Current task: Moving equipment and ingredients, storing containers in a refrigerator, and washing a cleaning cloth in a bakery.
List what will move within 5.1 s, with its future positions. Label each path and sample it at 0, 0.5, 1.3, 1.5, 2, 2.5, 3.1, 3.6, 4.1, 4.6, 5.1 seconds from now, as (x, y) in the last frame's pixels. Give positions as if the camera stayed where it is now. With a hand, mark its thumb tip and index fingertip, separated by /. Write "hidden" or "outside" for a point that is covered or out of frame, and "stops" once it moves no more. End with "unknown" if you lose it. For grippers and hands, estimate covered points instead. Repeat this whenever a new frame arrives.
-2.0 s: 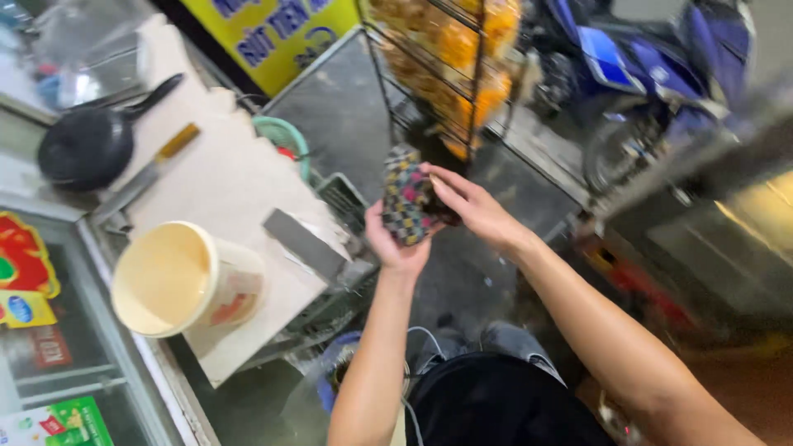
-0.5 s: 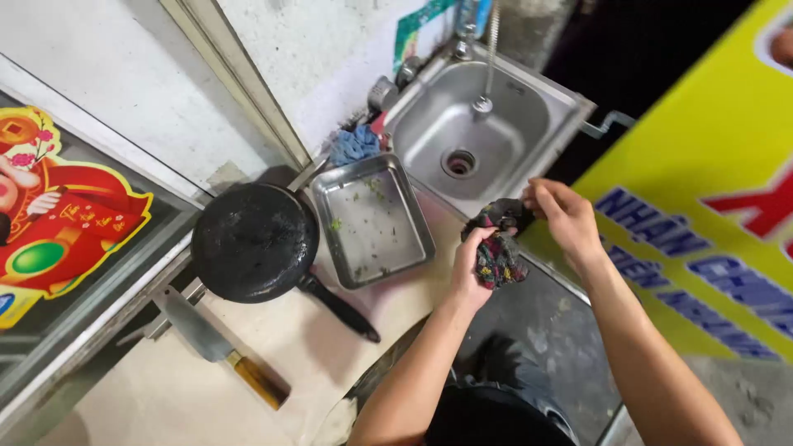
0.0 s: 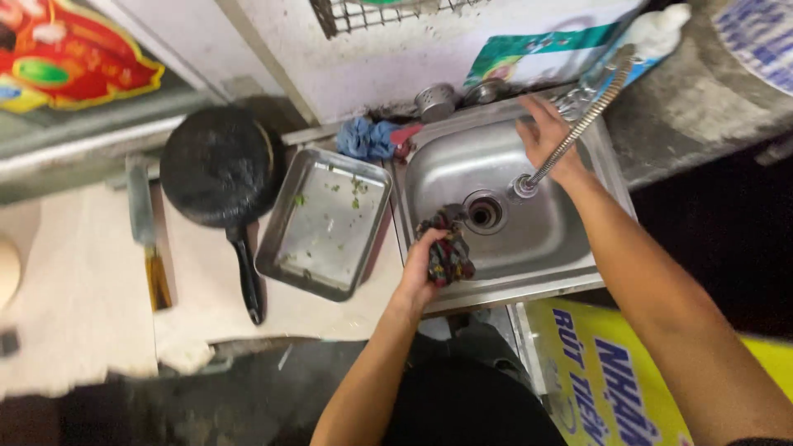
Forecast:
dark checkered cleaning cloth: (447, 251) (459, 234) (468, 229) (484, 207) (482, 199) (482, 199) (474, 204) (470, 201) (465, 197) (486, 197) (502, 205)
round metal sink stopper: (488, 90) (494, 144) (490, 211) hidden hidden hidden hidden hidden hidden hidden hidden
chrome faucet handle: (572, 102) (572, 102) (572, 102) (572, 102) (597, 81) (576, 90) stops
left hand: (442, 231)/(459, 233) (449, 218)/(458, 217) (462, 210)/(467, 209) (465, 198)/(452, 199) (459, 214)/(461, 210) (498, 189)/(506, 188) (463, 211)/(463, 208) (462, 192)/(481, 187) (460, 200)/(479, 185) (469, 202)/(474, 197) (473, 193)/(467, 208)
right hand: (520, 126)/(524, 100) (501, 144)/(513, 137) (505, 212)/(501, 198) (547, 172)/(545, 155) (559, 99)/(574, 68) (539, 162)/(519, 164) (472, 187)/(467, 185) (480, 204)/(471, 190) (472, 196)/(467, 182) (477, 172)/(470, 187) (505, 190)/(503, 188)

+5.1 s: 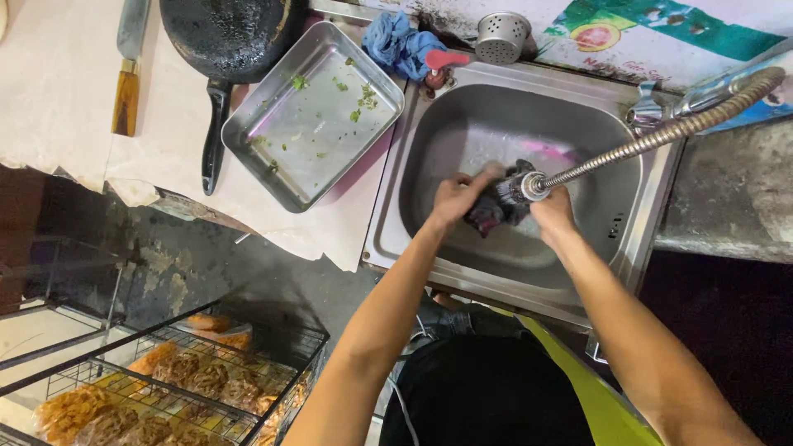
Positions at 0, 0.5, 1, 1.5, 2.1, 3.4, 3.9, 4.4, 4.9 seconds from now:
dark checkered cleaning cloth: (498, 201) (501, 203) (469, 156) (497, 217) (485, 168) (483, 189) (488, 191) (517, 148) (483, 185)
flexible metal faucet spout: (582, 168) (582, 168) (582, 168) (582, 168) (582, 168) (568, 131) (584, 137) stops
left hand: (482, 173)/(470, 185) (481, 186)/(481, 176) (447, 181)/(425, 165) (496, 181)/(482, 186) (457, 171)/(434, 155) (486, 128)/(490, 146) (455, 157)/(462, 158) (465, 111)/(454, 83) (465, 247)/(470, 233)
right hand: (516, 186)/(514, 183) (539, 170)/(536, 162) (442, 213)/(439, 174) (512, 175)/(503, 188) (462, 178)/(466, 146) (506, 159)/(525, 112) (530, 199)/(523, 190) (570, 175)/(585, 154) (520, 235)/(503, 216)

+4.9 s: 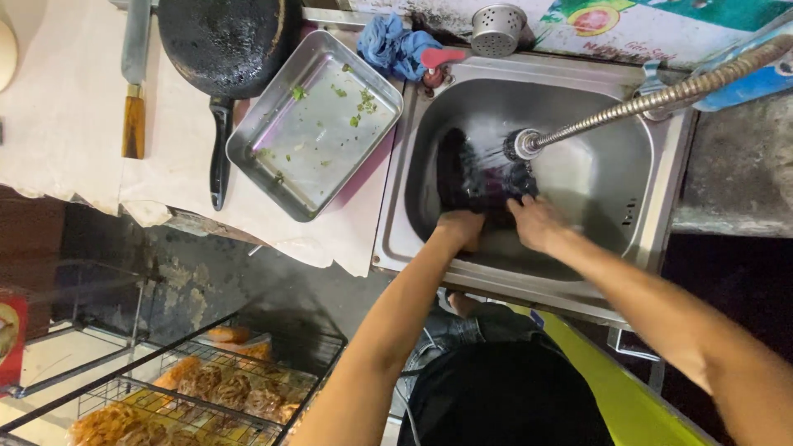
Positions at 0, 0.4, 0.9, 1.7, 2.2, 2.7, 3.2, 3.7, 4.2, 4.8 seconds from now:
dark checkered cleaning cloth: (486, 180) (507, 188) (476, 177) (482, 176) (487, 151) (467, 186) (472, 181) (461, 156) (461, 188) (482, 209)
left hand: (473, 243)/(477, 229) (484, 165)/(483, 164) (461, 156)/(490, 163) (488, 174)/(494, 172) (438, 186)/(457, 180) (442, 183)/(476, 170) (494, 172)/(511, 174) (443, 153)/(467, 157) (443, 169)/(460, 170) (463, 170)/(478, 168)
right hand: (528, 228)/(509, 209) (520, 181)/(511, 178) (495, 182)/(492, 174) (505, 162)/(508, 170) (466, 171)/(467, 130) (477, 176)/(484, 154) (479, 187)/(487, 191) (539, 161)/(546, 161) (466, 185)/(463, 178) (513, 218)/(509, 197)

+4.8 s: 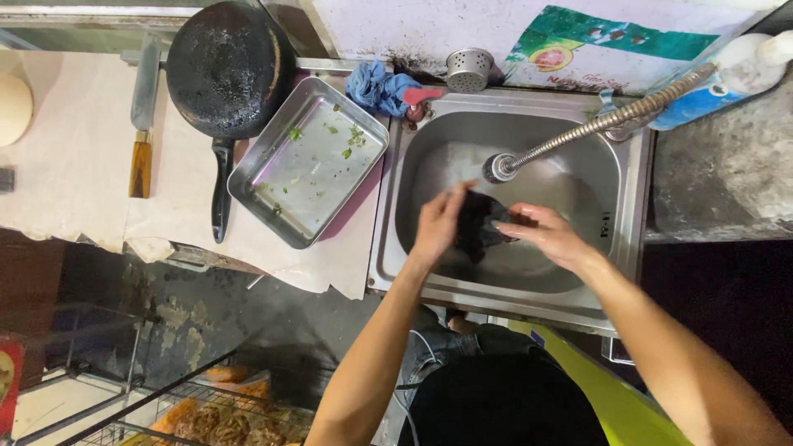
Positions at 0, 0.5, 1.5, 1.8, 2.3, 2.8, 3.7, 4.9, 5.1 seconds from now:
dark checkered cleaning cloth: (478, 223) (504, 177) (498, 232) (517, 194) (477, 207) (463, 196) (473, 246) (530, 230) (501, 229)
chrome faucet handle: (607, 104) (607, 104) (607, 104) (607, 104) (628, 110) (635, 120) (614, 143) stops
left hand: (458, 187)/(472, 185) (456, 167)/(454, 161) (499, 212)/(493, 204) (500, 231)/(507, 187) (479, 206)/(486, 192) (466, 183)/(471, 167) (463, 231)/(510, 263) (520, 198)/(532, 207) (523, 220)/(493, 236)
right hand: (507, 230)/(503, 211) (582, 204)/(570, 192) (509, 230)/(522, 223) (525, 194)/(527, 187) (591, 123)/(600, 100) (601, 145)/(613, 129) (507, 207)/(480, 193) (500, 202)/(529, 176) (506, 209)/(484, 189)

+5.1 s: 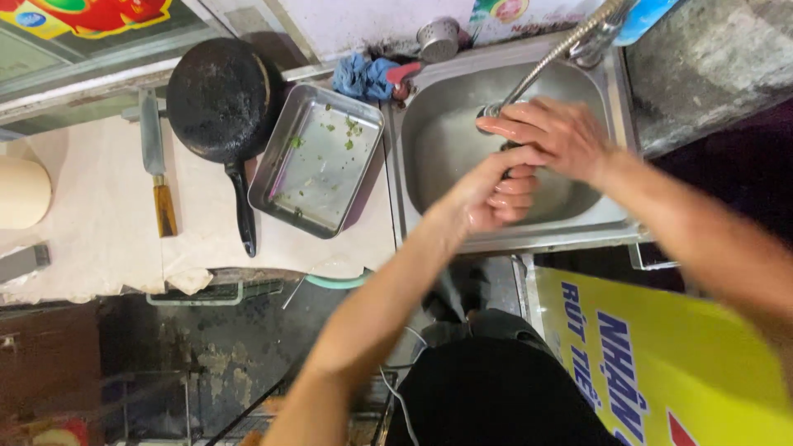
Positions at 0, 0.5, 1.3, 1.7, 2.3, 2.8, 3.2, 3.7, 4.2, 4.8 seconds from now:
dark checkered cleaning cloth: (512, 159) (503, 155) (483, 147) (164, 304) outside outside outside outside outside outside
left hand: (530, 144)/(506, 167) (490, 154)/(480, 152) (457, 191)/(435, 157) (148, 298)/(168, 274) outside outside outside outside outside outside
right hand: (511, 141)/(487, 126) (501, 178)/(514, 176) (480, 170)/(485, 173) (184, 326)/(167, 295) outside outside outside outside outside outside

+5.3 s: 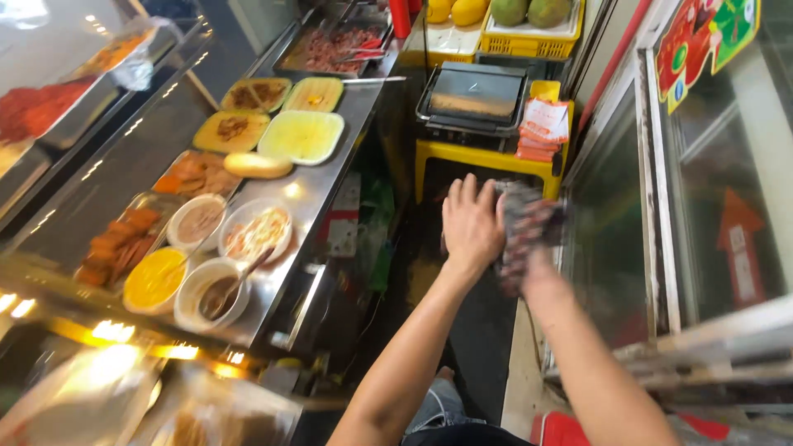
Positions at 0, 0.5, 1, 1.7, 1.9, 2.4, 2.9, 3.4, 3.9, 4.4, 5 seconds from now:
dark checkered cleaning cloth: (525, 235) (522, 72) (504, 67) (499, 30) (487, 20) (482, 47) (477, 74) (478, 70) (464, 61) (464, 61) hidden
left hand: (503, 212)/(495, 194) (495, 93)/(484, 67) (488, 27)/(493, 36) (462, 30)/(466, 29) (454, 13)/(457, 11) (439, 64)/(443, 67) (449, 89)/(446, 91) (475, 81)/(470, 67) (471, 44)/(468, 43) (396, 74)/(393, 79) (393, 325)/(396, 323)
right hand: (517, 216)/(514, 208) (537, 44)/(500, 53) (536, 76)/(533, 71) (523, 17)/(520, 22) (521, 7)/(522, 11) (510, 62)/(511, 61) (493, 91)/(494, 89) (480, 77)/(483, 68) (470, 88)/(464, 78) (405, 48)/(400, 45) (361, 252)/(349, 264)

